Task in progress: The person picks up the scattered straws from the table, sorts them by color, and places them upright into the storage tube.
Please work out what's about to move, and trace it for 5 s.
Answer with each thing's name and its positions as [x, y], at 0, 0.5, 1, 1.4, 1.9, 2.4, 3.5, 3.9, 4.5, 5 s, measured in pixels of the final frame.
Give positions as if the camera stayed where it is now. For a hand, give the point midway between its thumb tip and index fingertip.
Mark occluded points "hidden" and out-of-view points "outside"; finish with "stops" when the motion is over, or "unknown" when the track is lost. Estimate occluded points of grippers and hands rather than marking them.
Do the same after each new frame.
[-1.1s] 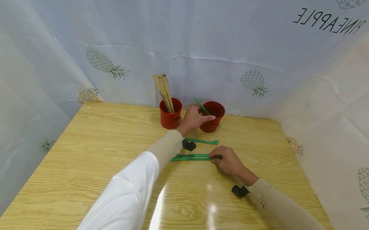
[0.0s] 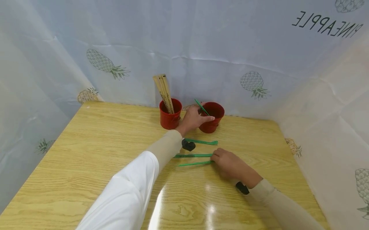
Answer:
green wrapped straw: [199, 164] [210, 144] [231, 109] [225, 88] [208, 91] [203, 104] [205, 107] stops
right hand: [216, 165] [221, 150] [227, 123] [221, 104] [212, 105] [211, 109] [208, 149] [201, 154] [197, 159] [207, 161]

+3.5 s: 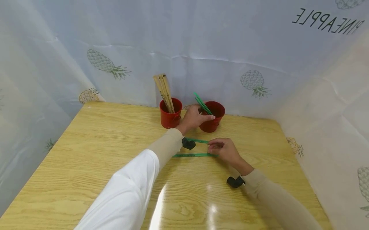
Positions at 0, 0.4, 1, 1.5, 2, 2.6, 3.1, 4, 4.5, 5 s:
green wrapped straw: [195, 155] [194, 155] [192, 158] [191, 159] [207, 140] [221, 90] [212, 91] [203, 105] stops
right hand: [208, 149] [202, 153] [198, 158] [207, 160] [221, 149] [222, 104] [213, 102] [213, 127] [201, 137] [194, 138]

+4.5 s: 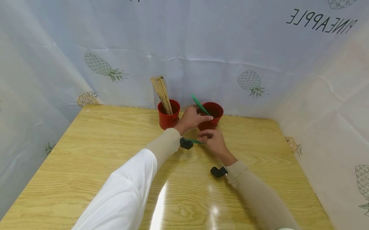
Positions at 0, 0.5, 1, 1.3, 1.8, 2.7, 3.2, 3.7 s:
green wrapped straw: [199, 142] [200, 142] [202, 141] [206, 144] [210, 141] [223, 112] [220, 94] [211, 101]
right hand: [199, 138] [193, 139] [191, 142] [194, 146] [217, 144] [225, 116] [222, 97] [213, 106]

